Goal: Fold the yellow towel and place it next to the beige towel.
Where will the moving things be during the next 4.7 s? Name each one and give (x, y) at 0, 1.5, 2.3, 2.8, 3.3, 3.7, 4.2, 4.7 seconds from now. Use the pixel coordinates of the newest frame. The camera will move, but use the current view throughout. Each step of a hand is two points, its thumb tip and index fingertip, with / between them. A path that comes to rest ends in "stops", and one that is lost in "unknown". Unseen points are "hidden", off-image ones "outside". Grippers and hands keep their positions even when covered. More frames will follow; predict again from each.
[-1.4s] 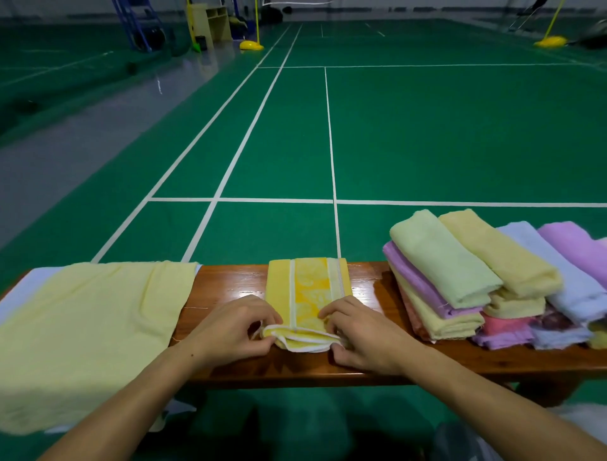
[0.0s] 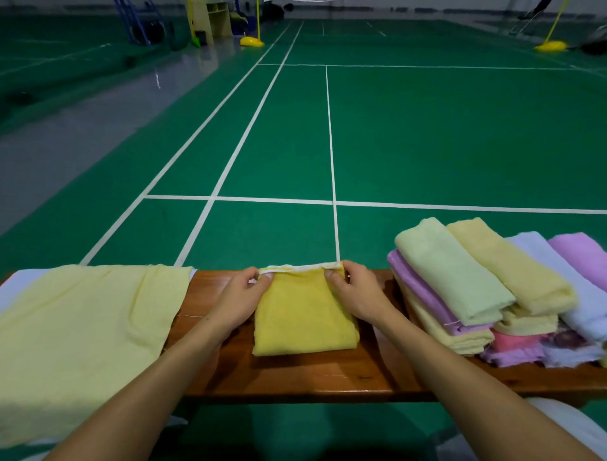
bright yellow towel: (304, 312) (292, 302) (295, 300) (299, 310) (295, 316) (294, 319) (297, 330) (305, 302)
left hand: (273, 272)/(263, 290) (291, 302)/(279, 267) (260, 341)/(264, 318) (260, 297)/(255, 305) (262, 293)/(253, 299) (284, 305)/(282, 280) (286, 301)/(259, 310) (284, 272)/(269, 268)
right hand: (329, 270)/(332, 282) (297, 302)/(298, 271) (336, 331)/(325, 306) (337, 297)/(338, 300) (330, 290)/(344, 292) (300, 323)/(295, 289) (307, 320)/(317, 307) (327, 319)/(325, 272)

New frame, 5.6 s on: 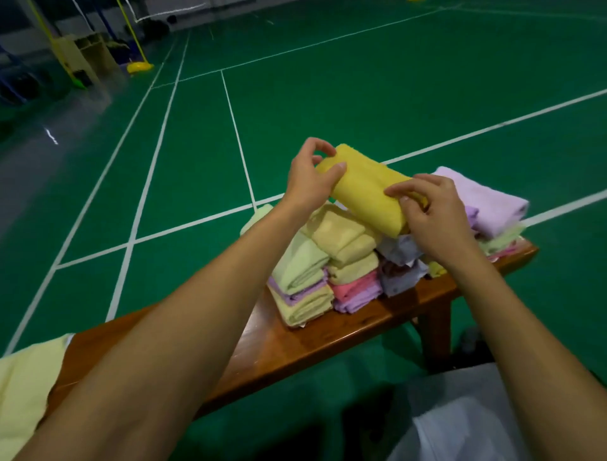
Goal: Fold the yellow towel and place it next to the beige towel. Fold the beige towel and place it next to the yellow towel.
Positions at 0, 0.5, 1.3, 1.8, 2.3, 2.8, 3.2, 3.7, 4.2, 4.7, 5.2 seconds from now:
bright yellow towel: (370, 189) (374, 201) stops
pale yellow-beige towel: (27, 394) (27, 394) (27, 394) outside outside (180, 362) (188, 364) (184, 363) (164, 372) (115, 386) (58, 381)
left hand: (343, 163)/(333, 155) (360, 194)/(353, 189) (23, 359)/(23, 361) outside outside (144, 352)/(148, 341) (128, 350)/(133, 336) (93, 353)/(84, 335) (61, 336)/(68, 330) outside outside
right hand: (403, 199)/(387, 192) (403, 207)/(394, 206) (70, 339)/(75, 334) (20, 418)/(47, 418) (17, 348)/(23, 361) (198, 297)/(210, 303) (213, 302)/(222, 286) (209, 308)/(205, 305) (209, 301)/(195, 305) (172, 278)/(161, 269) (147, 237)/(143, 208)

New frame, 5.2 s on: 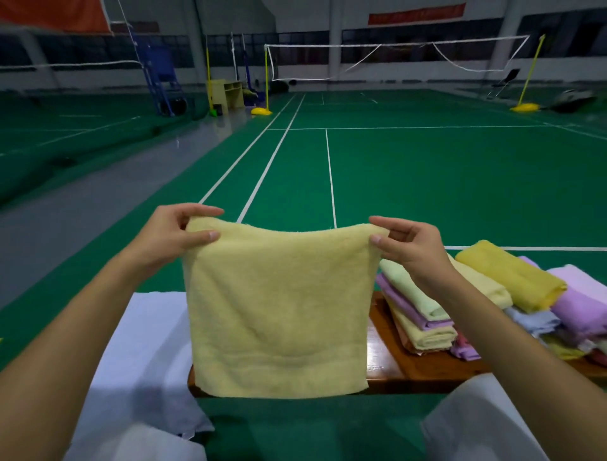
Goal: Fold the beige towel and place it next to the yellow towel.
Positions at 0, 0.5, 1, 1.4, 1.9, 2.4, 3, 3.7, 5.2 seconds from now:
pale yellow-beige towel: (281, 312) (299, 293) (298, 280) (309, 330) (288, 346) (287, 345) (286, 345) (287, 345) (274, 333)
left hand: (221, 235)/(223, 213) (217, 235)/(217, 228) (212, 214)/(206, 226) (215, 226)/(215, 232) (232, 269)/(227, 277) (252, 278)/(247, 271) (327, 314)/(324, 312) (325, 331)/(341, 322) (296, 280)/(281, 283)
right hand: (373, 240)/(372, 221) (374, 237)/(382, 227) (380, 223)/(391, 237) (386, 234)/(389, 245) (342, 273)/(345, 277) (339, 272)/(343, 270) (349, 330)/(360, 334) (333, 321)/(341, 302) (320, 289)/(319, 283)

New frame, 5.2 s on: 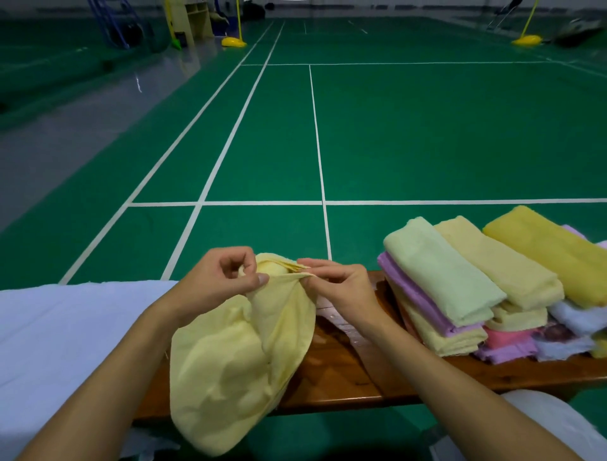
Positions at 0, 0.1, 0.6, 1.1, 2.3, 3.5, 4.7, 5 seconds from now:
pale yellow-beige towel: (243, 347) (244, 347) (288, 274) (315, 235) (305, 351) (294, 329) (300, 338) (299, 324)
left hand: (269, 279)/(247, 283) (271, 285)/(242, 286) (267, 194)/(246, 190) (264, 160)/(255, 154) (279, 272)/(275, 270) (275, 382)/(271, 361) (260, 316)/(265, 314) (259, 285)/(260, 295)
right hand: (305, 282)/(303, 273) (311, 276)/(307, 268) (336, 196)/(333, 173) (362, 156)/(361, 167) (330, 251)/(329, 247) (328, 371)/(327, 351) (328, 315)/(322, 310) (328, 274)/(330, 288)

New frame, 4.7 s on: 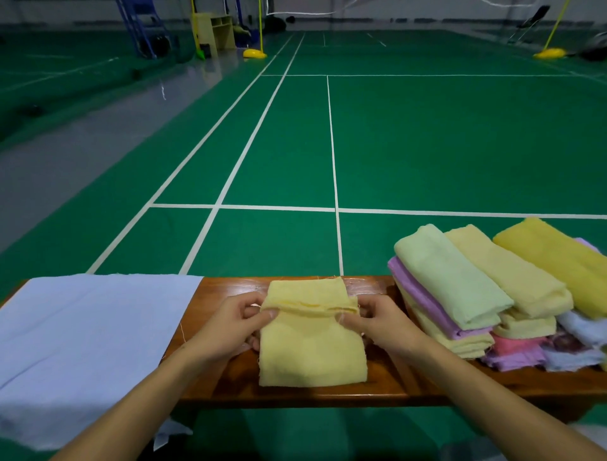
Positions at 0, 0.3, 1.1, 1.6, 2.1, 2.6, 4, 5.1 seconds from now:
pale yellow-beige towel: (311, 335) (310, 321) (309, 322) (308, 323) (308, 322) (309, 313) (306, 329) (317, 328)
left hand: (275, 310)/(279, 309) (275, 282)/(275, 292) (273, 281)/(266, 269) (283, 330)/(278, 290) (276, 369)/(280, 328) (272, 340)/(278, 329) (306, 334)/(301, 301) (304, 300)/(284, 296)
right hand: (339, 313)/(334, 308) (340, 275)/(341, 289) (329, 274)/(339, 268) (327, 323)/(335, 284) (344, 372)/(340, 333) (347, 337)/(341, 326) (305, 345)/(306, 302) (321, 347)/(323, 299)

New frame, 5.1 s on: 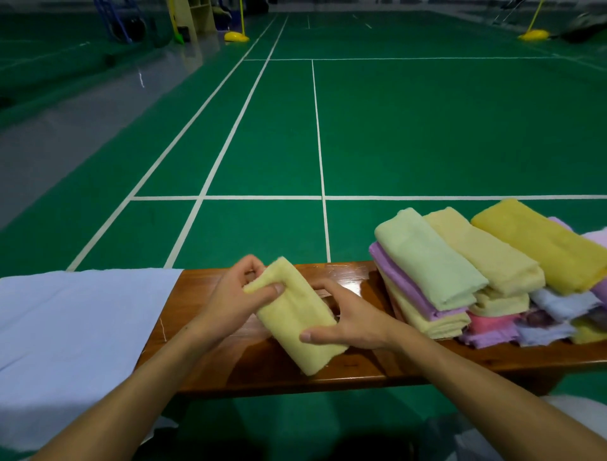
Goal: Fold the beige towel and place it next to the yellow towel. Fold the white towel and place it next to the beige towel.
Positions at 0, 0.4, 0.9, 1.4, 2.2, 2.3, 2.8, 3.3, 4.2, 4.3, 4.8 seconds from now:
pale yellow-beige towel: (296, 316) (365, 290) (578, 242) outside outside outside hidden hidden hidden hidden hidden
white towel: (71, 347) (71, 347) (71, 347) (71, 347) (71, 347) (71, 347) (71, 347) (48, 358) (124, 358) (145, 356) (263, 348)
left hand: (283, 289)/(263, 285) (318, 251)/(301, 250) (518, 201)/(487, 192) (587, 212)/(575, 200) (526, 237)/(522, 237) (469, 247)/(466, 247) (151, 296)/(151, 297) (55, 355)/(39, 365) (88, 342)/(65, 328) (100, 342)/(87, 320) (233, 339)/(234, 307)
right hand: (301, 335)/(304, 286) (390, 294)/(394, 263) outside outside (582, 237)/(573, 231) (522, 244)/(517, 238) (214, 306)/(217, 303) (127, 344)/(140, 355) (218, 293)/(224, 301) (238, 294)/(245, 302) (341, 301)/(357, 310)

